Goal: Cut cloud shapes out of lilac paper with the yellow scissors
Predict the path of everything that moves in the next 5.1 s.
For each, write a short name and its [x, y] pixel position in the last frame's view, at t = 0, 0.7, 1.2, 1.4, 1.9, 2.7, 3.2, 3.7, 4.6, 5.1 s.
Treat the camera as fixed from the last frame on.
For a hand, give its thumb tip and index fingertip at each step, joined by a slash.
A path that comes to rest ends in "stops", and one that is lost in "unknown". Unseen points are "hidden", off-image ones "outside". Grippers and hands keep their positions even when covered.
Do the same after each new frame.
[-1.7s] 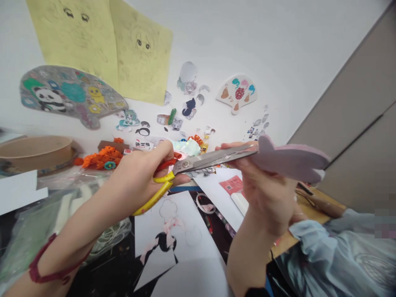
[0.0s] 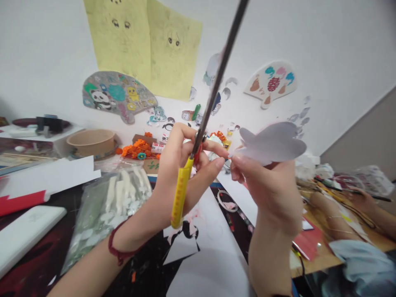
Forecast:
scissors with yellow and red handles: [198, 144] [200, 145] [200, 144] [201, 144] [191, 140] [176, 133] [178, 135] [180, 139] [184, 141] [204, 148]
lilac paper cloud shape: [271, 144] [269, 145] [268, 157] [267, 157] [261, 156] [230, 149] [230, 153] [233, 153] [234, 156] [306, 149]
left hand: [228, 159]/[200, 150] [229, 160]/[205, 147] [231, 160]/[207, 150] [232, 159]/[207, 149] [229, 148]/[199, 145] [214, 146]/[184, 139] [215, 146]/[185, 140] [215, 149]/[185, 142] [221, 149]/[185, 144] [206, 164]/[189, 147]
right hand: [231, 155]/[243, 157] [226, 160]/[240, 155] [224, 160]/[227, 165] [224, 160]/[230, 165] [225, 165]/[232, 171] [212, 165]/[218, 158] [199, 175]/[207, 151] [209, 168]/[217, 162] [205, 173]/[215, 159] [248, 146]/[258, 150]

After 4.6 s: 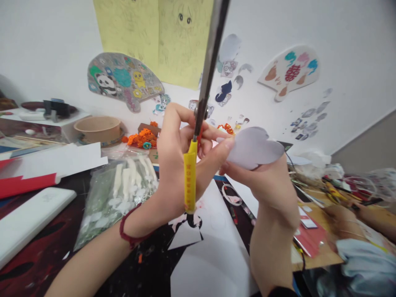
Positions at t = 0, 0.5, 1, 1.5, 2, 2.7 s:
scissors with yellow and red handles: [198, 129] [216, 138] [220, 140] [223, 144] [227, 144] [229, 145]
lilac paper cloud shape: [254, 148] [346, 144] [349, 146] [333, 147] [331, 148] [344, 149]
left hand: [240, 139]/[199, 132] [218, 156]/[200, 137] [220, 156]/[202, 139] [229, 161]/[205, 142] [233, 162]/[208, 143] [229, 165]/[208, 143]
right hand: [217, 166]/[228, 150] [271, 138]/[281, 143] [274, 141]/[286, 132] [267, 147]/[279, 136] [263, 147]/[274, 135] [269, 148]/[283, 138]

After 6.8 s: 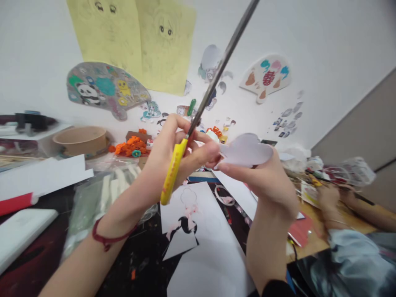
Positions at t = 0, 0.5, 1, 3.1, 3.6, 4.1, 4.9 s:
scissors with yellow and red handles: [191, 132] [193, 132] [192, 122] [214, 153] hidden hidden [169, 178]
lilac paper cloud shape: [246, 151] [227, 149] [255, 137] [306, 146] [310, 146] [309, 146] [281, 131]
left hand: [216, 145]/[194, 133] [211, 148]/[191, 136] [207, 145]/[183, 130] [214, 169]/[190, 155] unknown
right hand: [218, 170]/[222, 157] [207, 166]/[214, 165] [224, 146]/[231, 143] [250, 151]/[271, 143] [254, 151]/[276, 139] [256, 151]/[271, 143] [263, 132]/[258, 135]

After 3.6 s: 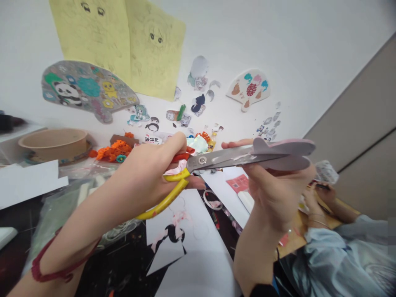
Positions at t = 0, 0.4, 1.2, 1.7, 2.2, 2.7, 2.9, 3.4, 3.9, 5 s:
scissors with yellow and red handles: hidden hidden [156, 184] [151, 191] [158, 210] [152, 209] [156, 212] [161, 217] [160, 216] [153, 205]
lilac paper cloud shape: [281, 153] [281, 153] [261, 139] [203, 174] [200, 191] [198, 190] [197, 192] [195, 194] [198, 195] [189, 198]
right hand: [236, 157]/[253, 147] [238, 157]/[250, 150] [246, 139]/[242, 142] [192, 176]/[193, 177] [185, 196]/[186, 191] [185, 197]/[187, 192] [184, 199]/[185, 193] [182, 202]/[183, 198] [183, 202]/[186, 198] [176, 208]/[179, 203]

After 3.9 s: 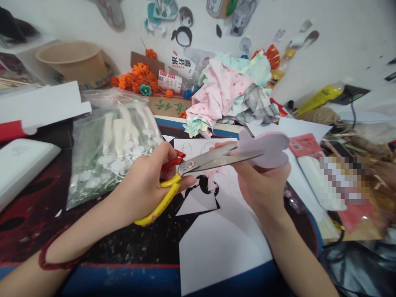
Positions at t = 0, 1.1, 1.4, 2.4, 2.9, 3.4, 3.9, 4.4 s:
scissors with yellow and red handles: [189, 165] [180, 150] [182, 151] [179, 152] [179, 152] [180, 150] [184, 149] [190, 149]
lilac paper cloud shape: [263, 148] [239, 151] [276, 139] [221, 192] [225, 183] [254, 158] [234, 161] [241, 155]
left hand: [191, 178]/[176, 166] [183, 161]/[162, 153] [163, 162]/[156, 149] [159, 158]/[157, 152] [161, 155]/[157, 152] [161, 158]/[157, 150] [198, 165]/[171, 153] [190, 163]/[171, 154]
right hand: [228, 155]/[235, 150] [214, 160]/[219, 155] [243, 137]/[253, 137] [215, 181]/[202, 179] [217, 177]/[207, 175] [224, 172]/[236, 173] [217, 173]/[218, 178] [219, 166]/[221, 170]

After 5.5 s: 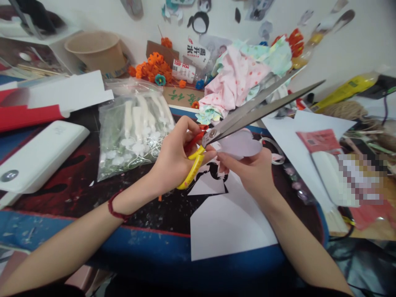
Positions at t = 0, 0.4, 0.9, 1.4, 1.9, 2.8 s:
scissors with yellow and red handles: [210, 136] [208, 133] [207, 137] [211, 142] [211, 142] [214, 144]
lilac paper cloud shape: [241, 145] [251, 139] [278, 134] [254, 148] [248, 150] [248, 153]
right hand: [216, 154]/[220, 155] [225, 149]/[228, 153] [243, 143]/[244, 145] [224, 153]/[227, 152] [221, 155]/[226, 153] [218, 156]/[223, 155]

